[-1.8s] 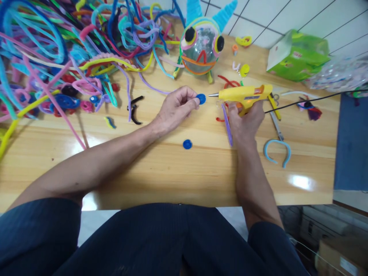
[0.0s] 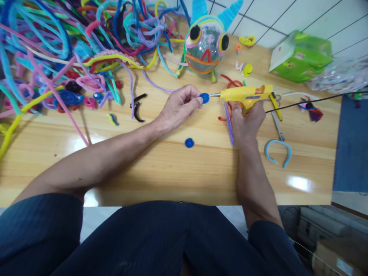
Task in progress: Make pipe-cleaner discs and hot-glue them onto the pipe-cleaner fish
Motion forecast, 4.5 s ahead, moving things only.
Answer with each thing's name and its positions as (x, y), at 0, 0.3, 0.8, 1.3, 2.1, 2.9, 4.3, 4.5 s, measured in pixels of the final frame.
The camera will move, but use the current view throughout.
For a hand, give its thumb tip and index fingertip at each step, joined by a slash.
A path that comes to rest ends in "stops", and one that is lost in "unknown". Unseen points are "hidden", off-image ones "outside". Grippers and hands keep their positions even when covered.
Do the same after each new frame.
yellow hot glue gun: (249, 94) (249, 95) (248, 95) (248, 94) (246, 96) (275, 92) stops
blue pipe-cleaner disc: (205, 98) (204, 98) (204, 98) (204, 97) (204, 95) (199, 90) (176, 39) (177, 76)
pipe-cleaner fish with blue fins: (205, 44) (205, 44) (205, 44) (205, 44) (205, 44) (205, 44) (210, 66) (207, 96)
left hand: (207, 95)/(197, 101) (207, 95)/(197, 101) (207, 95)/(197, 101) (206, 94)/(196, 99) (205, 93)/(196, 98) (199, 92)/(192, 94) (175, 40)/(168, 46) (180, 77)/(174, 83)
right hand: (234, 102)/(241, 100) (234, 101)/(241, 101) (234, 102)/(241, 100) (234, 102)/(240, 99) (232, 103)/(239, 101) (265, 100)/(272, 99) (203, 86)/(218, 59) (201, 109)/(218, 81)

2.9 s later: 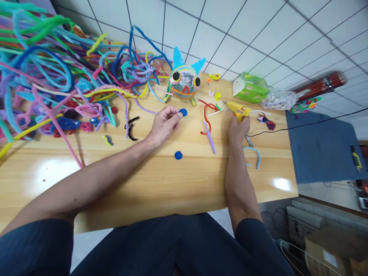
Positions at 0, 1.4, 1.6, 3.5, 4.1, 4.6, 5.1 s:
blue pipe-cleaner disc: (183, 113) (164, 81) (165, 104) (171, 113) stops
pipe-cleaner fish with blue fins: (185, 81) (189, 97) (188, 117) stops
left hand: (183, 114)/(178, 116) (162, 81)/(158, 85) (167, 105)/(163, 109) (175, 113)/(169, 116) stops
right hand: (234, 117)/(239, 115) (185, 110)/(195, 91) (185, 127)/(196, 105) (185, 132)/(197, 107) stops

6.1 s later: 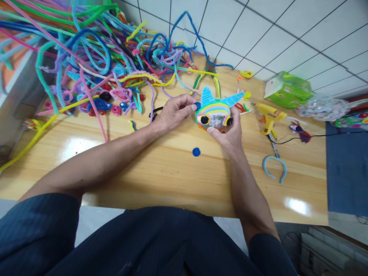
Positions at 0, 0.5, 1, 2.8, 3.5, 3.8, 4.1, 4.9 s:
blue pipe-cleaner disc: (197, 106) (197, 106) (203, 97) (194, 80) stops
blue pipe-cleaner disc: (196, 152) (196, 152) (196, 152) (196, 152) (197, 148) (212, 147) (219, 143) (226, 137)
pipe-cleaner fish with blue fins: (214, 116) (214, 116) (220, 110) (209, 94) stops
left hand: (200, 106)/(196, 108) (195, 103)/(196, 106) (192, 97)/(193, 101) (187, 106)/(186, 105) (192, 148)/(192, 145) (215, 155)/(203, 151) (223, 148)/(210, 146) (229, 139)/(218, 137)
right hand: (206, 128)/(223, 105) (206, 128)/(223, 103) (211, 123)/(230, 99) (206, 105)/(225, 86) (196, 149)/(196, 150) (207, 150)/(207, 142) (220, 146)/(222, 136) (224, 138)/(228, 135)

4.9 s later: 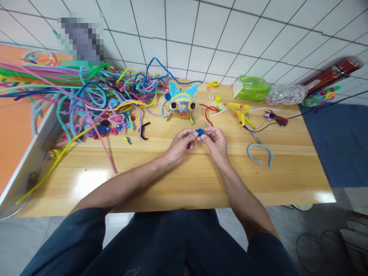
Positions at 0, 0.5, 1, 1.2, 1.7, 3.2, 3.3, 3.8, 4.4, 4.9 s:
yellow hot glue gun: (240, 110) (240, 110) (240, 110) (240, 110) (240, 110) (236, 111) (231, 113) (226, 120) (223, 122) (222, 122)
blue pipe-cleaner disc: (200, 133) (200, 133) (199, 136) (198, 136) (200, 136) (193, 129) (193, 129) stops
left hand: (201, 134)/(196, 135) (202, 138)/(198, 138) (200, 137)/(196, 140) (200, 136)/(196, 140) (201, 138)/(195, 138) (193, 131)/(192, 133) (194, 131)/(193, 133) (193, 133)/(191, 134) (194, 134)/(192, 136) (196, 134)/(192, 136)
right hand: (200, 134)/(204, 132) (200, 133)/(201, 137) (198, 135)/(200, 140) (197, 135)/(200, 139) (198, 135)/(200, 139) (222, 118)/(230, 117) (217, 121)/(225, 119) (219, 128)/(221, 127) (216, 128)/(219, 126) (216, 128)/(219, 125)

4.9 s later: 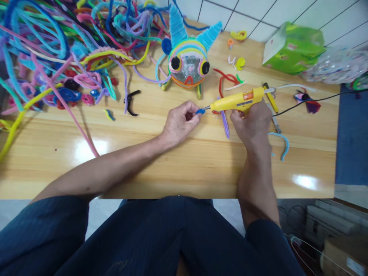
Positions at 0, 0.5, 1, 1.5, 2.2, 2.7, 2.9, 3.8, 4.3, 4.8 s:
yellow hot glue gun: (241, 100) (242, 100) (242, 101) (242, 101) (243, 100) (243, 100) (243, 100) (245, 100) (246, 99) (272, 87)

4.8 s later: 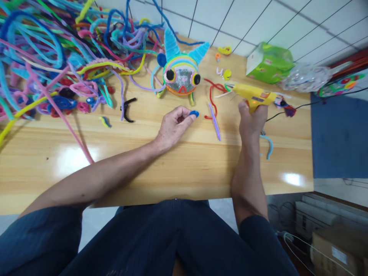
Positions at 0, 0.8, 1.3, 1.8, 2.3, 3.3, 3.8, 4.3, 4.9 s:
blue pipe-cleaner disc: (194, 113) (199, 112) (207, 107) (209, 66) (206, 69) (203, 69) stops
left hand: (199, 115)/(191, 120) (202, 115)/(196, 116) (202, 114)/(197, 113) (188, 96)/(182, 63) (185, 98)/(181, 66) stops
right hand: (241, 105)/(245, 101) (238, 111)/(250, 105) (207, 106)/(209, 107) (208, 68)/(208, 63) (206, 67)/(206, 71) (201, 65)/(203, 71) (200, 66)/(202, 72) (201, 64)/(202, 67) (200, 64)/(201, 73)

